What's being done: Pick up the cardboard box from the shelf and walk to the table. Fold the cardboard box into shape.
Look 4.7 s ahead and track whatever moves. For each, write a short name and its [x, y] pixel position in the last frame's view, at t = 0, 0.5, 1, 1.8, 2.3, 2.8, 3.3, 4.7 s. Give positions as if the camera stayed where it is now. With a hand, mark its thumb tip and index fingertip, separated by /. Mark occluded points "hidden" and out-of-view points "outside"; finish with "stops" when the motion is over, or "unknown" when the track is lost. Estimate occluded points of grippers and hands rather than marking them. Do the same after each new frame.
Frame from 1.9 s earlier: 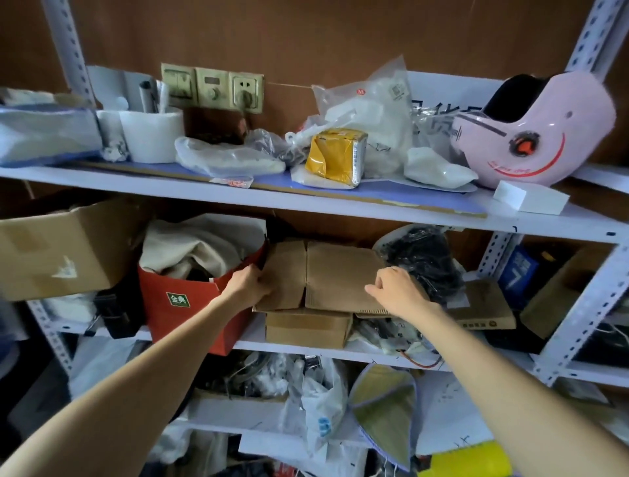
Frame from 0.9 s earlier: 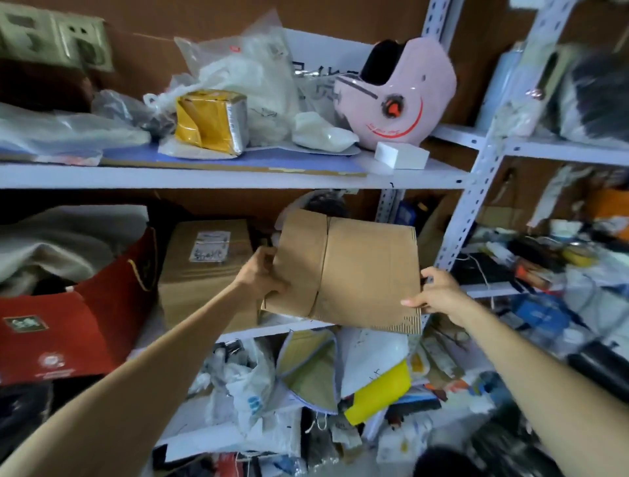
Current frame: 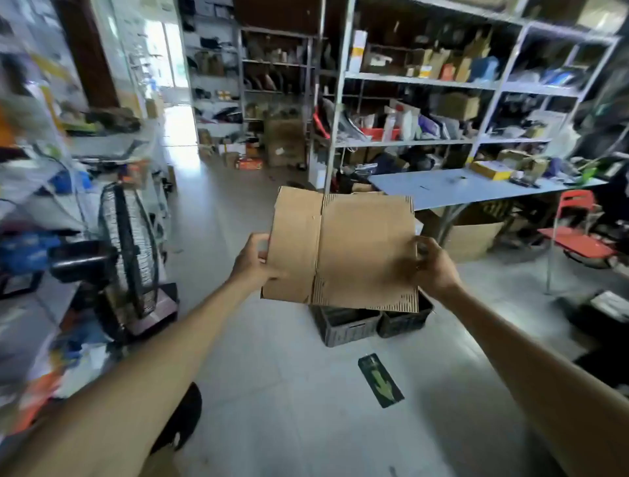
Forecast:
brown cardboard box: [341, 250] [486, 243] [497, 211] [538, 183] [513, 168] [484, 165] [459, 167] [449, 181]
left hand: [288, 277]/[273, 241] [430, 249]/[424, 225] [459, 210]/[454, 195] [509, 186]/[501, 175] [489, 173]/[483, 167] [471, 169]/[460, 165] [449, 172]/[440, 171] [449, 176]/[432, 187]
right hand: [412, 278]/[411, 244] [542, 279]/[560, 252] [534, 231]/[553, 217] [568, 194]/[578, 183] [539, 173]/[541, 164] [505, 167]/[502, 162] [474, 166]/[473, 162] [460, 181]/[457, 179]

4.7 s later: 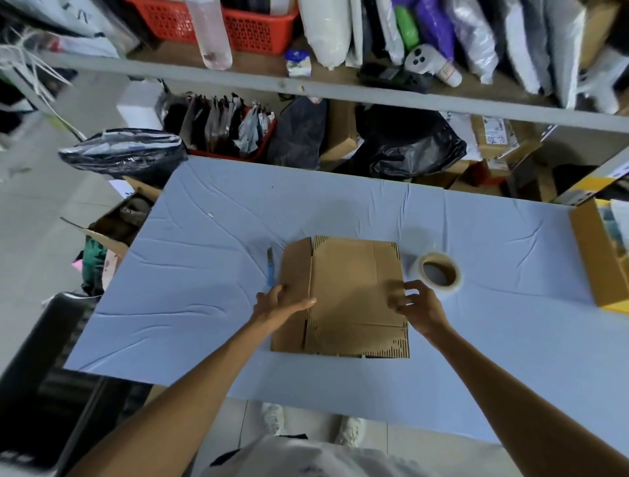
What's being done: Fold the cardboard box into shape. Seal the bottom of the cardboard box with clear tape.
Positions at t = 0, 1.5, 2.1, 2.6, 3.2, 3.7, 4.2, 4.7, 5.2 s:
brown cardboard box: [342, 297] [359, 259] [358, 260] [363, 260] [363, 255] [358, 259] [354, 246] [354, 246] [365, 243]
left hand: [316, 298]/[285, 288] [324, 240]/[306, 208] [313, 227]/[315, 235] [329, 232]/[308, 211] [321, 247]/[321, 202] [325, 240]/[311, 237] [327, 226]/[313, 224] [323, 221]/[312, 212] [340, 211]/[332, 177]
right hand: [391, 312]/[400, 293] [407, 248]/[417, 203] [411, 236]/[405, 233] [422, 248]/[421, 228] [414, 264]/[417, 207] [411, 245]/[407, 232] [399, 234]/[400, 221] [394, 230]/[402, 213] [440, 287]/[430, 269]

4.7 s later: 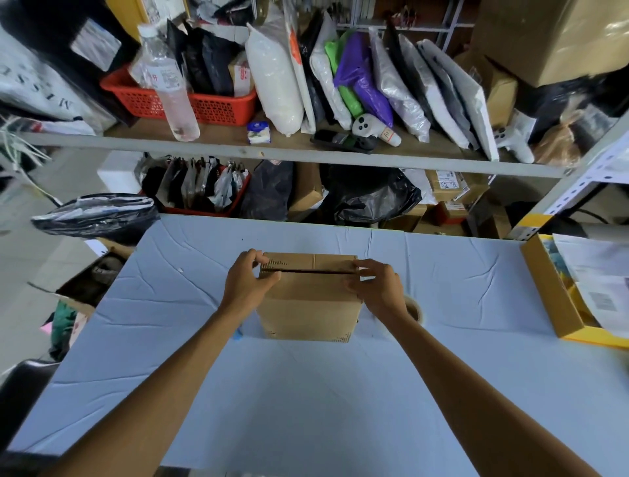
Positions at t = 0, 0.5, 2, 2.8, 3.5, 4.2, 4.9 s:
brown cardboard box: [310, 296] [316, 293] [287, 314] stops
roll of clear tape: [411, 312] [396, 315] [313, 259] [305, 260] [337, 262] [349, 284] [343, 292]
left hand: [280, 273]/[269, 265] [291, 264]/[282, 234] [292, 209]/[295, 221] [252, 218]/[250, 227] [288, 224]/[296, 225] [209, 200]/[218, 204] [298, 258]/[310, 268]
right hand: [346, 278]/[354, 261] [401, 329]/[391, 311] [329, 288]/[342, 262] [337, 291]/[327, 273] [355, 261]/[358, 232] [371, 257]/[357, 236] [368, 260]/[343, 234]

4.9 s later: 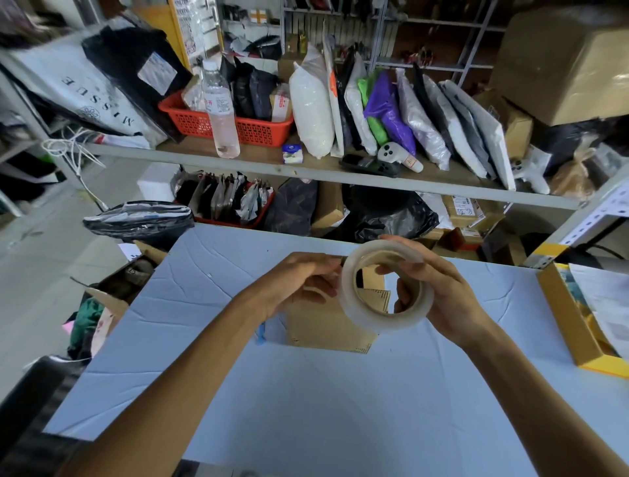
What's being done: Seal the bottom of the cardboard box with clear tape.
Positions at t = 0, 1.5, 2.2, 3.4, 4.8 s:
roll of clear tape: [386, 287] [374, 277] [411, 303] [417, 285] [424, 300]
left hand: [338, 262]/[346, 272] [308, 260]/[299, 236] [282, 264]/[273, 235] [285, 287]/[272, 275] [283, 282]/[282, 278]
right hand: [405, 265]/[381, 242] [378, 315]/[389, 278] [387, 298]/[411, 297] [400, 280]/[414, 279] [403, 288]/[434, 301]

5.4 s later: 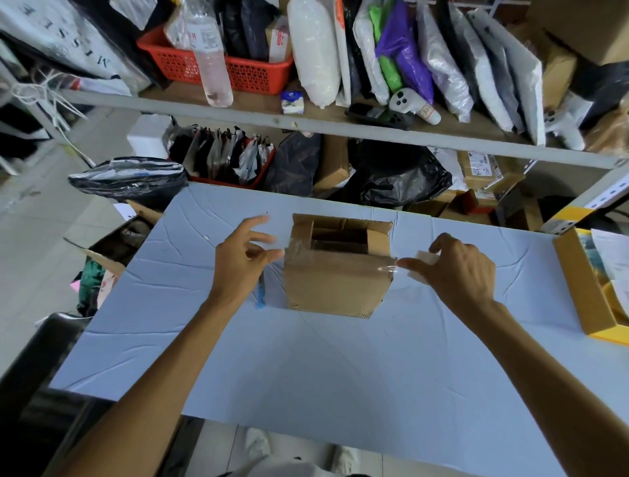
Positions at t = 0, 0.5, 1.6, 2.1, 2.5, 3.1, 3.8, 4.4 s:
brown cardboard box: [339, 269] [339, 269] [342, 262] [341, 256] stops
left hand: [281, 248]/[271, 223] [280, 242]/[276, 238] [296, 245]/[283, 224] [299, 243]/[291, 219] [297, 244]/[290, 217] [298, 245]/[294, 234] [295, 241]/[291, 227] [296, 224]/[286, 226]
right hand: [399, 255]/[437, 253] [397, 249]/[427, 246] [394, 252]/[429, 240] [396, 248]/[420, 226] [388, 259]/[391, 212] [388, 260]/[385, 218] [385, 260]/[388, 248] [386, 245]/[392, 243]

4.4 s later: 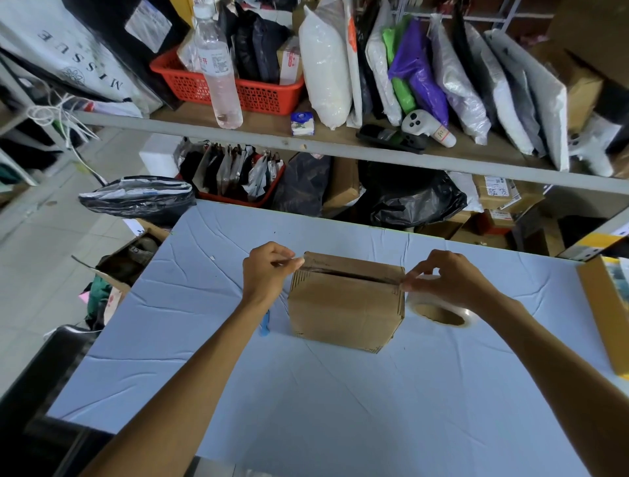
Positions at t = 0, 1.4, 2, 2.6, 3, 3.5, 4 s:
brown cardboard box: [347, 301] [349, 297] [348, 295] [350, 297] [352, 298] [350, 299] [338, 289]
roll of clear tape: [441, 304] [438, 293] [437, 298] [436, 309] [437, 313] [434, 312] [416, 307]
left hand: [302, 255]/[293, 256] [306, 250]/[298, 249] [306, 254]/[298, 253] [302, 269]/[298, 272] [309, 266]/[301, 261] [320, 263]/[307, 264] [341, 273]/[354, 261]

